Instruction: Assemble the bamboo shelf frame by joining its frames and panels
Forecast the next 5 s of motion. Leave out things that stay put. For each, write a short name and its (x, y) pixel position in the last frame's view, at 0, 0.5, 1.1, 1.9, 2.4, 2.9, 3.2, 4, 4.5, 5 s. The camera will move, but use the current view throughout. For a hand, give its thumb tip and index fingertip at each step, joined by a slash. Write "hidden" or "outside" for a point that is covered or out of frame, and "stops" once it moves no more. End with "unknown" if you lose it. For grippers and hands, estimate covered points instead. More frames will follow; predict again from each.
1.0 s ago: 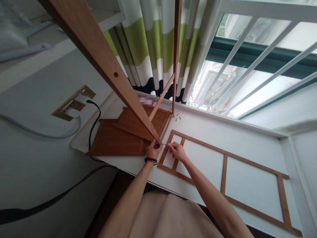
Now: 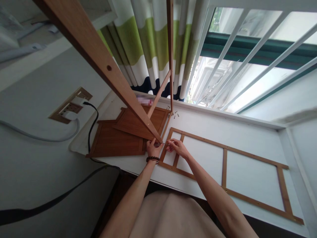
bamboo ladder-like side frame: (125, 91) (130, 86) (124, 94) (124, 93) (135, 90) (135, 91) (134, 88) (134, 89) stops
left hand: (162, 144)/(158, 138) (161, 144)/(160, 143) (162, 144)/(159, 141) (153, 136)/(153, 140) (157, 137)/(158, 139) stops

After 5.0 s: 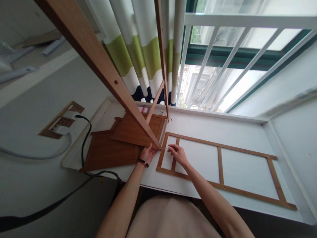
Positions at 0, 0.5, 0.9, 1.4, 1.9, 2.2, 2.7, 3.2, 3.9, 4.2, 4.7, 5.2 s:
bamboo ladder-like side frame: (127, 100) (126, 97) (126, 99) (124, 96) (126, 95) (128, 93) (126, 93) (127, 93) (129, 91) (129, 93) (127, 90) (132, 89)
left hand: (153, 143)/(153, 145) (152, 143)/(153, 144) (153, 143)/(153, 145) (153, 144)/(153, 145) (152, 143)/(153, 144) (152, 143)/(153, 143) (152, 143)/(153, 144) (152, 144)/(154, 143) (153, 144)/(153, 145) (153, 145)/(154, 145) (153, 144)/(154, 144) (152, 145)/(160, 148)
right hand: (169, 148)/(168, 147) (168, 150)/(167, 154) (167, 147)/(166, 147) (168, 145)/(166, 147) (167, 148)/(166, 146) (167, 148)/(165, 145) (167, 151)/(163, 148) (164, 147)/(163, 155) (168, 153)/(165, 153) (166, 148)/(166, 154) (168, 149)/(166, 148) (168, 148)/(167, 150)

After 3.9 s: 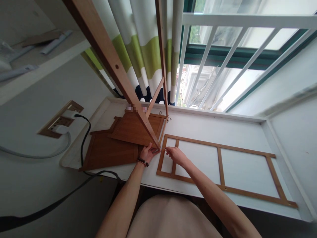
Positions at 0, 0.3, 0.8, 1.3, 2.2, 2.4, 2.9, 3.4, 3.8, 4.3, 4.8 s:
bamboo ladder-like side frame: (128, 91) (128, 93) (126, 90) (131, 89) (135, 81) (135, 83) (132, 82) (128, 85) (127, 85) (126, 88) (125, 88)
left hand: (152, 143)/(152, 144) (152, 144)/(153, 144) (152, 143)/(153, 143) (152, 144)/(159, 147) (154, 141)/(160, 144) (154, 141)/(160, 144) (153, 141)/(162, 146) stops
right hand: (167, 152)/(164, 152) (165, 147)/(165, 153) (167, 148)/(165, 147) (167, 147)/(166, 149) (166, 146)/(165, 148) (167, 146)/(167, 146) (166, 150)/(164, 148) (163, 147)/(164, 154) (163, 154)/(162, 151) (165, 145)/(165, 149) (163, 148)/(162, 152)

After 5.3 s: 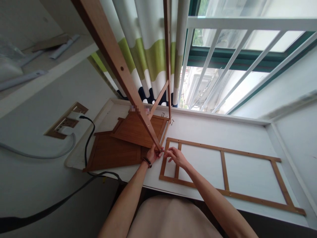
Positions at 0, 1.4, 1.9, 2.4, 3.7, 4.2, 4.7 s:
bamboo ladder-like side frame: (132, 92) (148, 95) (151, 94) (153, 95) (151, 98) (152, 96) (154, 96)

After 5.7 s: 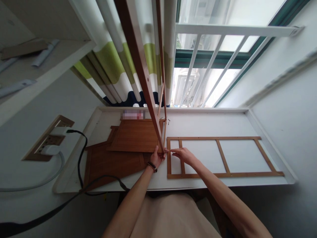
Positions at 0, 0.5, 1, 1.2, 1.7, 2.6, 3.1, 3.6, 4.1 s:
bamboo ladder-like side frame: (148, 97) (143, 98) (150, 100) (150, 99) (138, 96) (138, 96) (139, 97) (135, 98) (134, 93)
small metal hex key: (168, 151) (168, 151) (168, 151) (167, 151) (167, 151) (168, 150) (168, 150) (172, 160) (174, 156)
right hand: (173, 155)/(169, 152) (171, 149)/(171, 155) (170, 150)/(170, 150) (170, 153)/(169, 151) (170, 149)/(170, 156) (170, 147)/(170, 153) (170, 150)/(168, 150) (172, 162)/(171, 158) (176, 163)/(174, 163)

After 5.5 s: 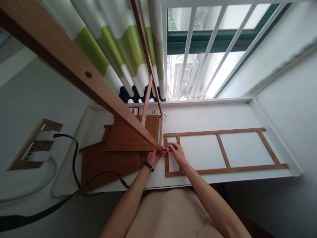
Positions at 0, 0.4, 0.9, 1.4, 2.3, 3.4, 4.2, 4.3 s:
bamboo ladder-like side frame: (112, 101) (110, 105) (122, 106) (118, 107) (127, 104) (133, 95) (140, 89) (139, 89)
right hand: (171, 145)/(168, 144) (171, 146)/(168, 145) (169, 149)/(167, 143) (169, 150)/(168, 152) (167, 151)/(164, 149) (173, 147)/(171, 148) (166, 154)/(164, 149) (165, 153)/(165, 147)

